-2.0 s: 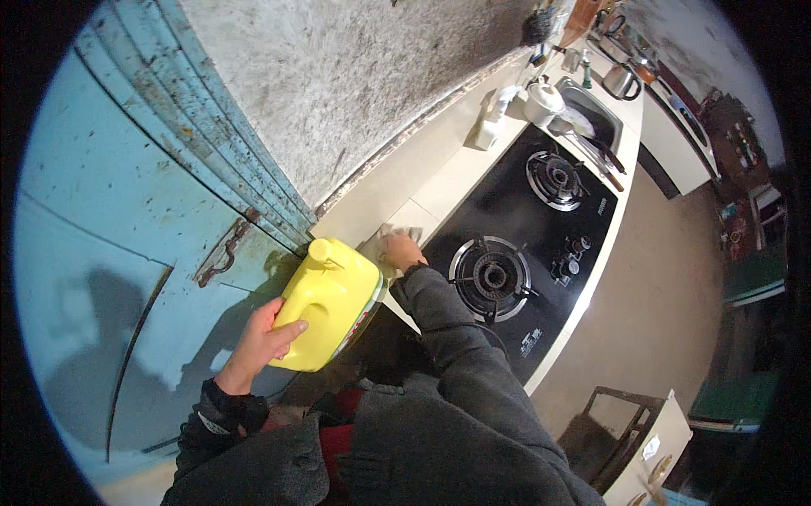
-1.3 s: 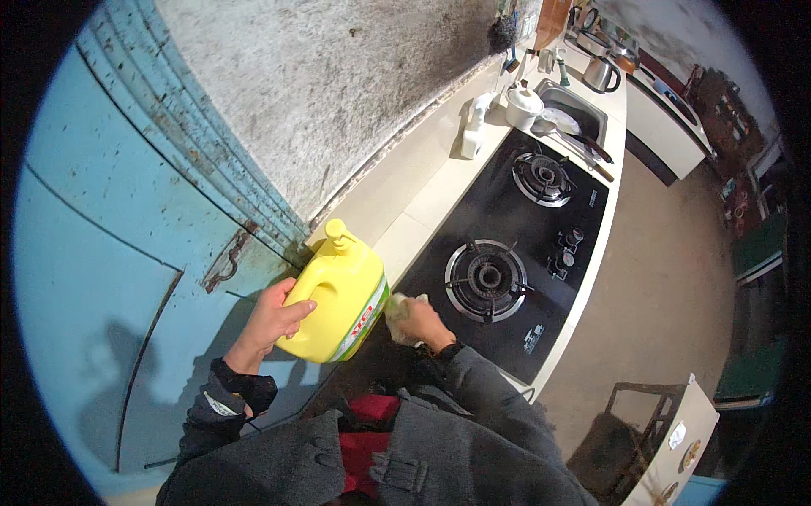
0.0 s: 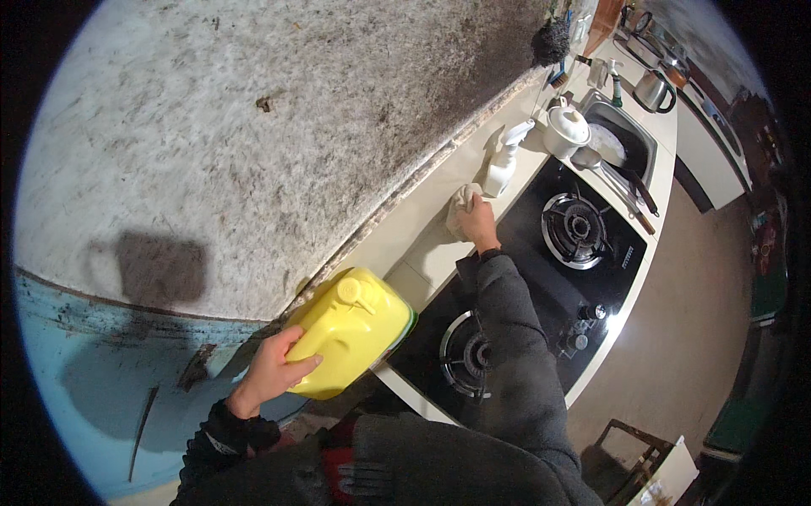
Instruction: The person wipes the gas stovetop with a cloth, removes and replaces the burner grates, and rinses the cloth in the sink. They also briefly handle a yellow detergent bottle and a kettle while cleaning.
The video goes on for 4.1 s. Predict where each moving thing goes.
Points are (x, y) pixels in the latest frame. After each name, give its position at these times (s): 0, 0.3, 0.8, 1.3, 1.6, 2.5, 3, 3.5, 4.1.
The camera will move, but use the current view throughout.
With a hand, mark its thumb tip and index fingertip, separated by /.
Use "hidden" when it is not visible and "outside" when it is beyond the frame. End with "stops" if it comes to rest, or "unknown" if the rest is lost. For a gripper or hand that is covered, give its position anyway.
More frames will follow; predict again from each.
yellow detergent bottle: (348, 334) (349, 336) (353, 332) (328, 360) (285, 401) (304, 384) (379, 303) stops
beige cleaning cloth: (463, 210) (464, 214) (415, 274) (405, 282) (371, 321) (405, 385) (429, 406) (411, 383) (442, 408)
left hand: (320, 358)/(315, 350) (320, 362)/(313, 351) (323, 353)/(319, 342) (297, 390)/(298, 375) (257, 425)/(257, 414) (266, 408)/(268, 391) (350, 314)/(353, 298) (345, 303)/(344, 272) (374, 436)/(388, 424)
right hand: (459, 213)/(470, 195) (459, 221)/(466, 207) (422, 292)/(412, 273) (408, 291)/(405, 276) (375, 331)/(369, 314) (408, 399)/(400, 383) (435, 420)/(427, 404) (408, 394)/(410, 377) (442, 422)/(446, 406)

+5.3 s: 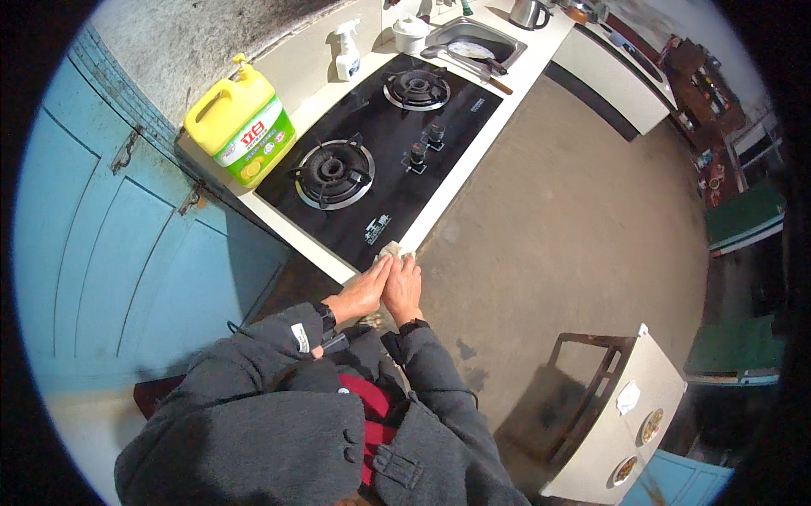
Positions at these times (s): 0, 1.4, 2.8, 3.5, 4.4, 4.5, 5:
beige cleaning cloth: (393, 254) (493, 118) (536, 103) (505, 126) (554, 43) (539, 38) (475, 52)
left hand: (378, 289)/(388, 258) (494, 142)/(488, 122) (531, 119)/(527, 112) (523, 107)/(518, 100) (536, 65)/(527, 61) (529, 59)/(520, 55) (479, 54)/(470, 50)
right hand: (389, 268)/(395, 258) (496, 124)/(499, 118) (538, 105)/(540, 100) (507, 121)/(500, 122) (562, 44)/(553, 38) (547, 38)/(537, 34) (473, 53)/(470, 48)

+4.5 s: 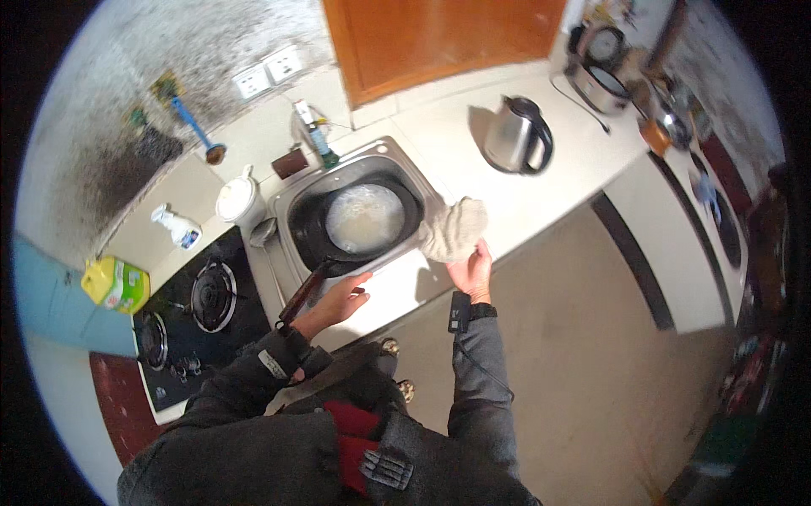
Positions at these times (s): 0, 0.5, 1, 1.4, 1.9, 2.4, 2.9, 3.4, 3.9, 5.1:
beige cleaning cloth: (452, 230) (356, 221) (351, 239) (363, 228) (334, 228) (367, 229) (357, 231) (349, 234) (364, 233) (340, 228)
left hand: (367, 295)/(370, 273) (328, 244)/(327, 228) (336, 233)/(333, 227) (344, 219)/(341, 220) (342, 219)/(351, 224) (337, 224)/(345, 227) (335, 214)/(344, 224) (347, 222)/(357, 225) (340, 219)/(344, 226) (330, 218)/(346, 228)
right hand: (471, 235)/(458, 217) (372, 213)/(379, 198) (360, 229)/(359, 220) (371, 223)/(374, 210) (325, 223)/(329, 215) (384, 219)/(389, 214) (355, 223)/(362, 213) (338, 225)/(343, 220) (371, 225)/(376, 217) (337, 229)/(341, 224)

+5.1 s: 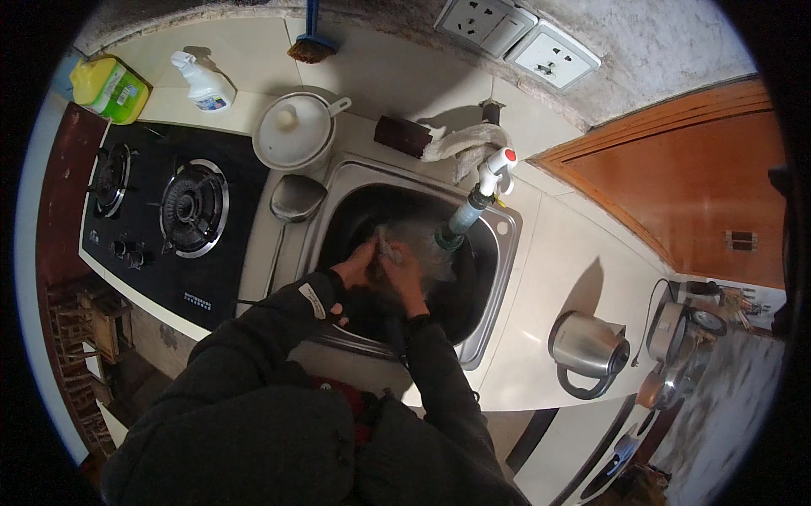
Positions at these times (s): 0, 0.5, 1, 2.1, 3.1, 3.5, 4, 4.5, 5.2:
beige cleaning cloth: (384, 250) (402, 271) (385, 258) (407, 280) (410, 279) (421, 283) (415, 276) (426, 275) (439, 289)
left hand: (384, 233)/(389, 244) (403, 254)/(402, 249) (387, 240)/(387, 237) (386, 263)/(389, 248) (406, 250)/(404, 248) (420, 244)/(418, 240) (436, 268)/(444, 258) (421, 269)/(431, 255) (412, 282)/(413, 272)
right hand: (380, 256)/(389, 246) (411, 253)/(413, 249) (385, 254)/(393, 241) (433, 279)/(445, 267) (425, 270)/(428, 262) (442, 297)/(447, 278) (442, 299)/(447, 284) (444, 275)/(444, 261) (455, 288)/(459, 277)

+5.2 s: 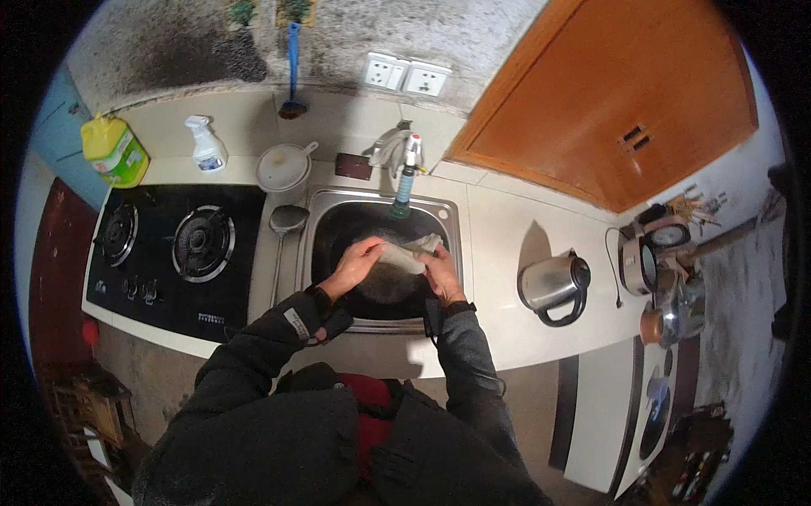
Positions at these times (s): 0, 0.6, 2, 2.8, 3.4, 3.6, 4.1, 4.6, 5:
beige cleaning cloth: (405, 254) (391, 264) (393, 259) (367, 265) (373, 280) (373, 275) (373, 273) (381, 264) (392, 263)
left hand: (383, 248)/(383, 246) (396, 250)/(399, 245) (372, 207)/(375, 208) (362, 244)/(357, 247) (372, 286)/(374, 280) (370, 268)/(370, 267) (367, 245)/(354, 238) (373, 243)/(382, 259) (379, 258)/(389, 268)
right hand: (418, 252)/(418, 246) (394, 285)/(393, 275) (437, 256)/(438, 248) (365, 271)/(369, 255) (371, 249)/(376, 248) (382, 253)/(386, 254) (384, 277)/(389, 262) (386, 276)/(386, 252) (414, 255)/(403, 249)

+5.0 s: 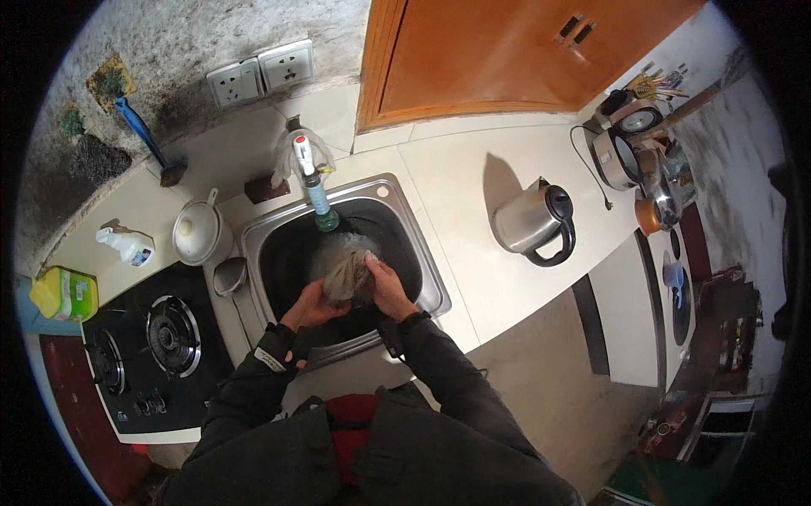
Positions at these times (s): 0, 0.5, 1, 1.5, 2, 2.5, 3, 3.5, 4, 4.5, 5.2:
beige cleaning cloth: (347, 275) (342, 284) (349, 286) (349, 300) (347, 279) (369, 289) (362, 307) (479, 312) (510, 308) (459, 323) (406, 374)
left hand: (332, 275)/(348, 277) (349, 285)/(355, 283) (358, 300)/(347, 286) (357, 314)/(351, 307) (362, 305)/(360, 286) (335, 276)/(345, 277) (343, 276)/(364, 279) (469, 330)/(466, 314) (404, 339)/(398, 325) (285, 382)/(268, 369) (288, 373)/(289, 377)
right hand: (365, 258)/(352, 254) (340, 259)/(339, 251) (335, 270)/(335, 266) (342, 288)/(347, 284) (345, 281)/(343, 274) (390, 280)/(377, 276) (360, 305)/(362, 282) (476, 315)/(481, 307) (505, 318)/(516, 312) (459, 321)/(463, 304) (404, 372)/(411, 357)

